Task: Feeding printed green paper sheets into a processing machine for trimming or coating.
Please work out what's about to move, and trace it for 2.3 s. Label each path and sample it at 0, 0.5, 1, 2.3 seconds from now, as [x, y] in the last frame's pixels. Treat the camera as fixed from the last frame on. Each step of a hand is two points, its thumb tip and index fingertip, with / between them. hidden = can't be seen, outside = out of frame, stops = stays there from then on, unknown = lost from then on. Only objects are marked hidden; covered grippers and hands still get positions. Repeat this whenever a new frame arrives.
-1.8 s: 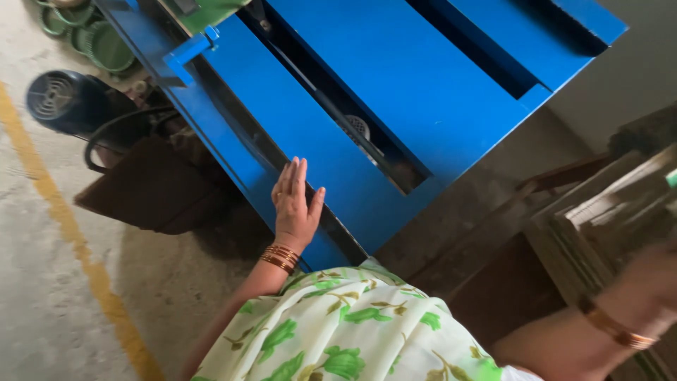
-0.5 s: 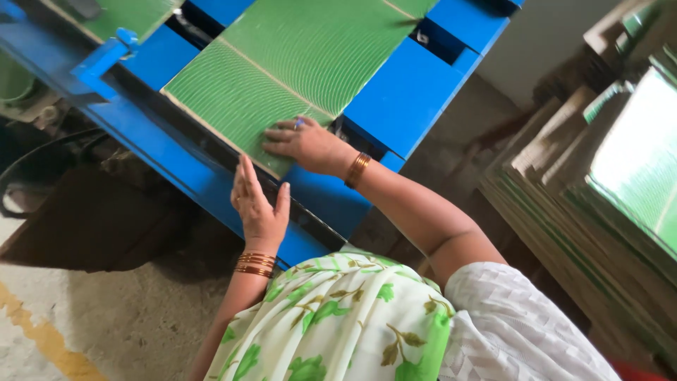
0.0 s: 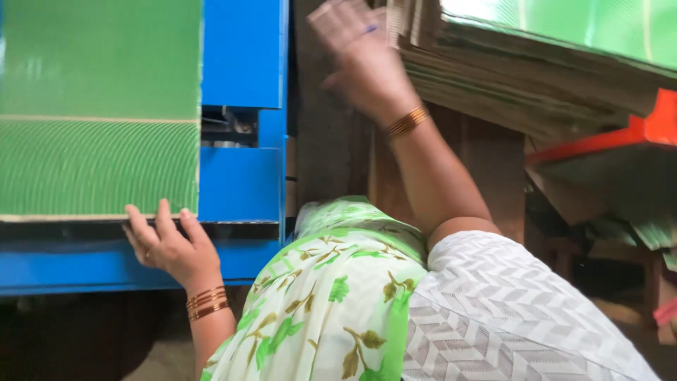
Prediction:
green leaf-print paper sheet: [95, 74] [110, 101] [189, 109] [189, 109]
green leaf-print paper sheet: [571, 23] [524, 4] [473, 53] [335, 131]
left hand: [189, 213]/[169, 203] [193, 224]/[166, 209] [217, 271]/[188, 259] [189, 253]/[150, 223]
right hand: [329, 82]/[324, 18] [450, 41]/[458, 37] [403, 89]/[393, 69] unknown

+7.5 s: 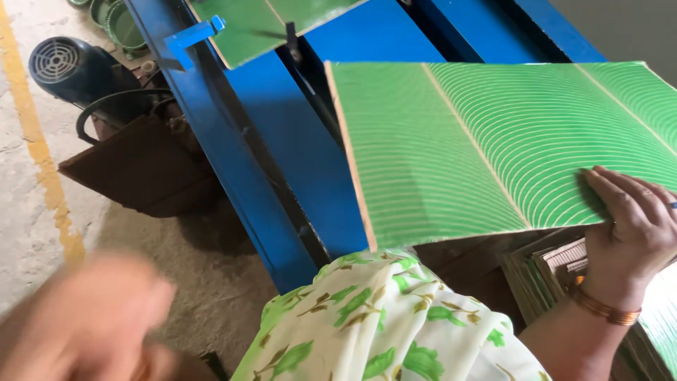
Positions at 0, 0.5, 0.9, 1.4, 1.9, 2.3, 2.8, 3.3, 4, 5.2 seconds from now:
green leaf-print paper sheet: [518, 148] [510, 135] [466, 139] [402, 73] [356, 37] [354, 77] stops
green leaf-print paper sheet: [661, 328] [661, 328] [661, 328] [661, 328] [661, 328] [661, 328] outside outside [676, 274] [646, 203]
right hand: [609, 213]/[592, 180] [604, 209]/[579, 174] [555, 178]/[531, 162] [502, 111]/[474, 91] [430, 45]/[409, 44] [422, 100]/[396, 85] [653, 162]/[676, 146] [518, 153]/[573, 127] [587, 251]/[613, 227] [628, 255]/[630, 252]

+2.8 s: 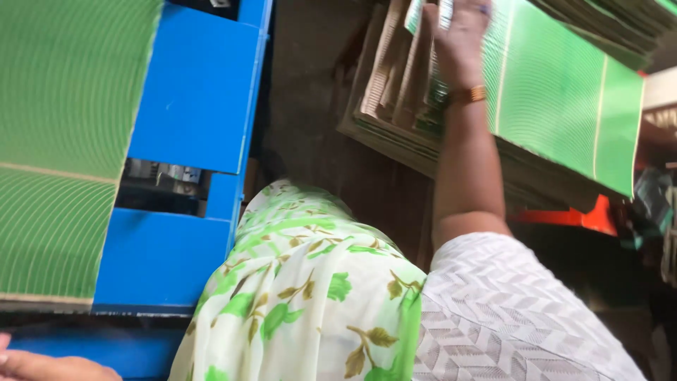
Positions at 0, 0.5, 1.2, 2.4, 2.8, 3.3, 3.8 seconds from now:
green leaf-print paper sheet: [550, 90] [499, 84] [481, 128] [437, 72] [437, 49] [220, 98] outside
left hand: [13, 367]/[13, 334] [28, 339]/[27, 320] [71, 297]/[56, 291] [91, 291]/[71, 290] [92, 290]/[71, 288] [88, 290]/[67, 285] [87, 300]/[62, 294]
right hand: [429, 20]/outside [327, 80]/[354, 26] [427, 134]/[432, 101] [454, 114]/[456, 109] [488, 95]/[478, 77] [410, 128]/[359, 85] [135, 133]/[62, 146]

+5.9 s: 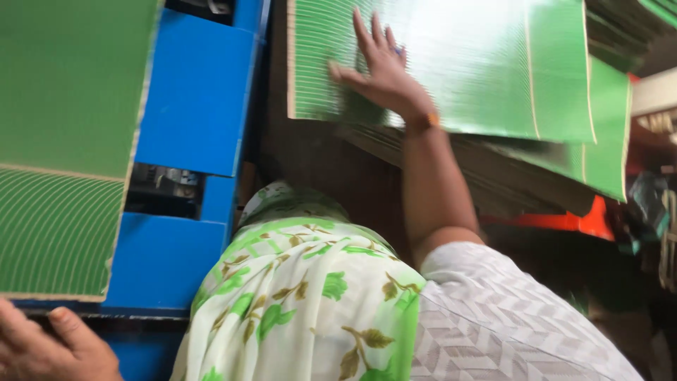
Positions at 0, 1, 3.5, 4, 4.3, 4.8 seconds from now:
green leaf-print paper sheet: [450, 64] [456, 63] outside [25, 128] [52, 145] [52, 145]
green leaf-print paper sheet: [608, 132] [608, 132] [608, 132] [608, 132] [608, 132] [508, 93]
right hand: [334, 84]/[359, 16] [425, 118]/[445, 74] [80, 127]/[25, 125] [120, 135]/[72, 120] [214, 174]/[163, 145] [458, 57]/[483, 40]

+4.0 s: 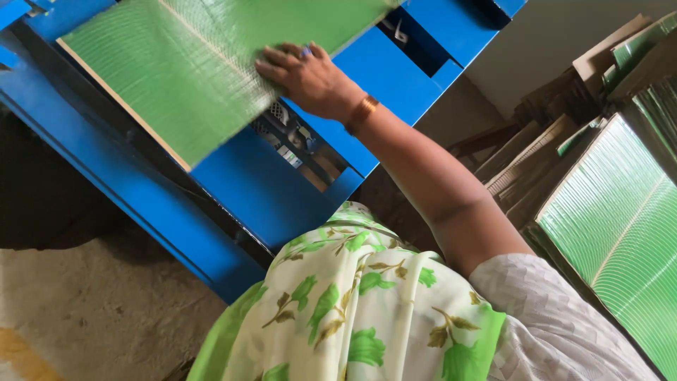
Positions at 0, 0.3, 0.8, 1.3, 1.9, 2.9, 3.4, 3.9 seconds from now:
green leaf-print paper sheet: [217, 58] [223, 78] [223, 78] [223, 78] [223, 78] [223, 78] [223, 78] hidden
green leaf-print paper sheet: [624, 238] [624, 238] [617, 199] [613, 183] [571, 180] [547, 160] [558, 113] [396, 78]
right hand: [280, 89]/[258, 64] [331, 146]/[310, 108] [573, 151]/[604, 147] [494, 160]/[540, 117] [535, 195]/[542, 182] [541, 194]/[556, 197] [574, 193]/[575, 197] [513, 136]/[481, 94]

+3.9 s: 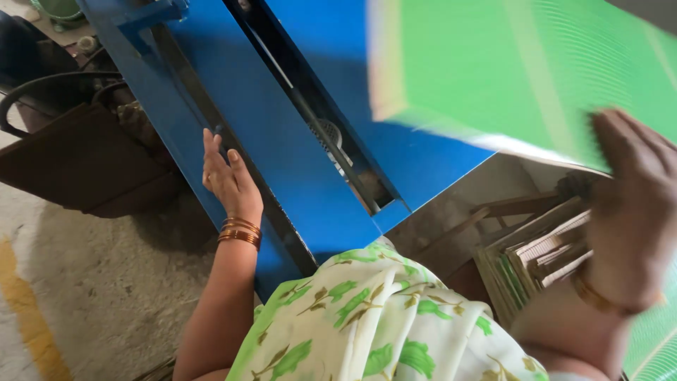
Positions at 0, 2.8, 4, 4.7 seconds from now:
green leaf-print paper sheet: [529, 74] [336, 89] [336, 89] hidden
green leaf-print paper sheet: [656, 339] [652, 260] [635, 237] [630, 168]
right hand: [595, 160]/[573, 116] [557, 249]/[596, 219] [583, 246]/[622, 233] [660, 245]/[658, 216]

